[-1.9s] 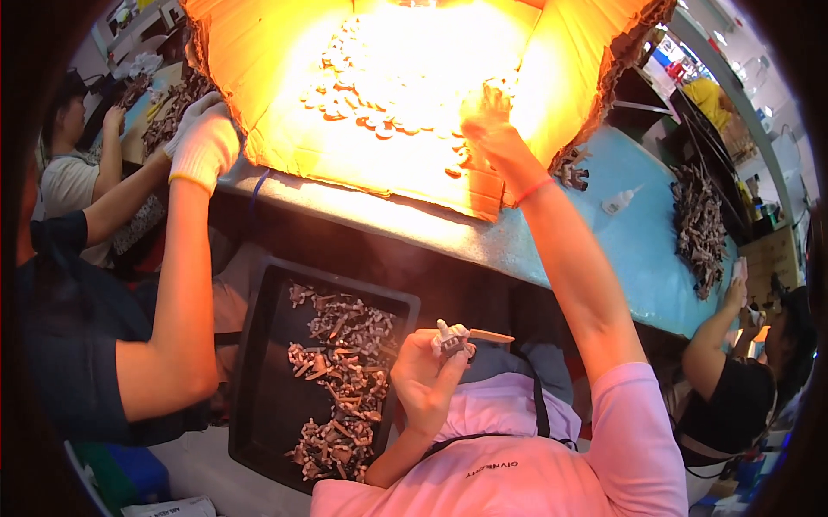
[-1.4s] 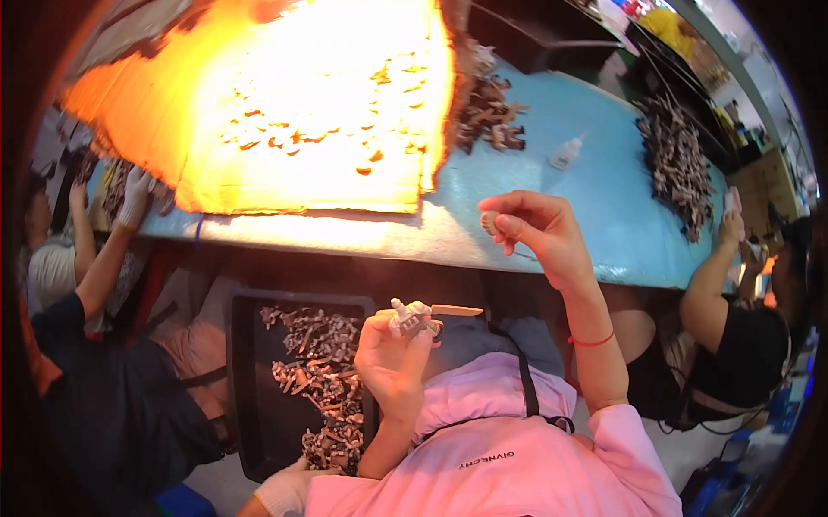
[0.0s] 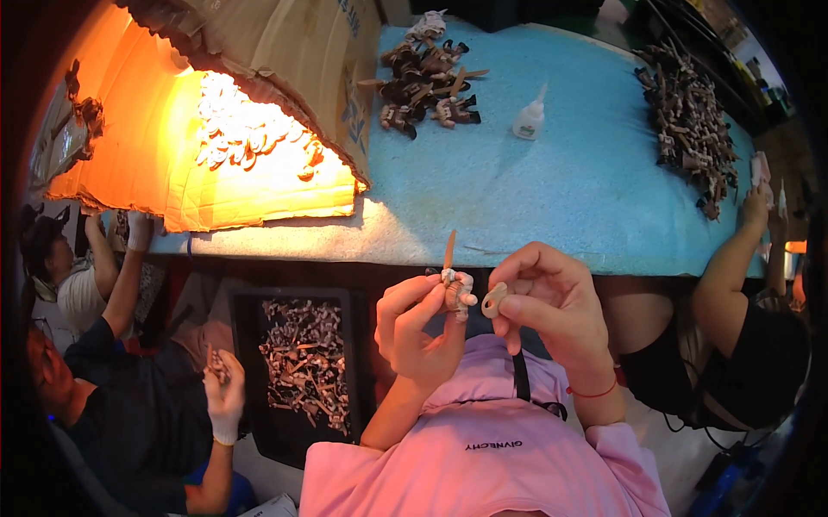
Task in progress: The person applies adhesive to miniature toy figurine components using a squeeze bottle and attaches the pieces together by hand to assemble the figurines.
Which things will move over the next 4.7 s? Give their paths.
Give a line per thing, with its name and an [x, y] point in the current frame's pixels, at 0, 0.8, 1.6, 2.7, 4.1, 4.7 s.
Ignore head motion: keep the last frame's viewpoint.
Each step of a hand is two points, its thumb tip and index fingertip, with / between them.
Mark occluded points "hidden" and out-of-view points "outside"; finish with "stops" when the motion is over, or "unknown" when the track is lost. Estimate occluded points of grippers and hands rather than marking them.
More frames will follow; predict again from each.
toy figurine with a tan sword: [455, 293] [458, 296] [453, 301] [480, 322] [485, 323] [493, 316]
small beige figurine collar piece: [494, 300] [477, 303] [470, 308] [492, 345] [489, 346] [492, 335]
left hand: [459, 294]/[439, 289] [457, 294]/[446, 290] [448, 298]/[436, 298] [476, 344]/[469, 304] [475, 351]/[481, 300] [487, 346]/[489, 293]
right hand: [501, 306]/[493, 285] [491, 304]/[492, 290] [480, 308]/[484, 297] [503, 337]/[511, 298] [503, 344]/[500, 261] [501, 338]/[501, 280]

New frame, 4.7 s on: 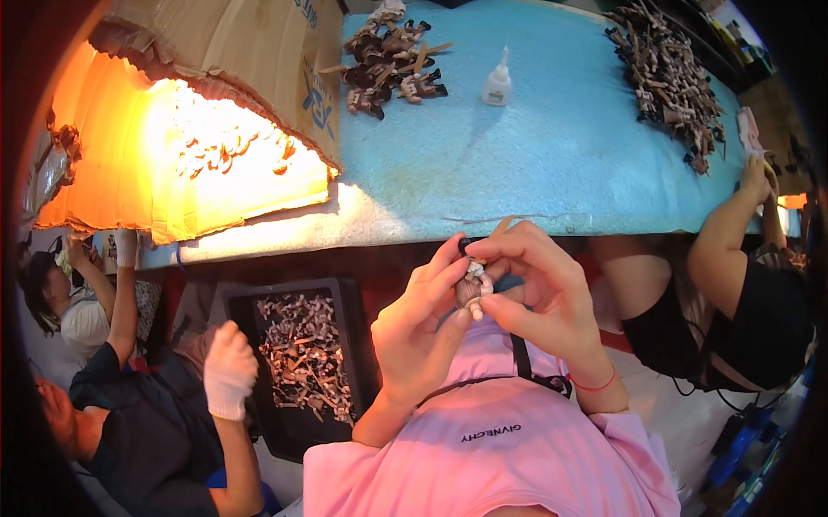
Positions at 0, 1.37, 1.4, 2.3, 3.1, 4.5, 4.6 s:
toy figurine with a tan sword: [472, 284] [498, 318] [498, 318] [496, 323] [488, 334] [497, 329] [499, 330]
small beige figurine collar piece: [474, 304] [478, 320] [478, 320] [494, 343] [490, 353] [507, 352] [507, 353]
left hand: [471, 317]/[466, 261] [447, 305]/[511, 304] [447, 306]/[512, 305] [516, 357]/[498, 295] [483, 353]/[486, 301] [504, 355]/[497, 307] [503, 353]/[500, 305]
right hand: [484, 306]/[475, 245] [510, 326]/[515, 293] [510, 326]/[514, 293] [513, 350]/[535, 228] [502, 351]/[509, 255] [520, 348]/[502, 258] [519, 348]/[503, 261]

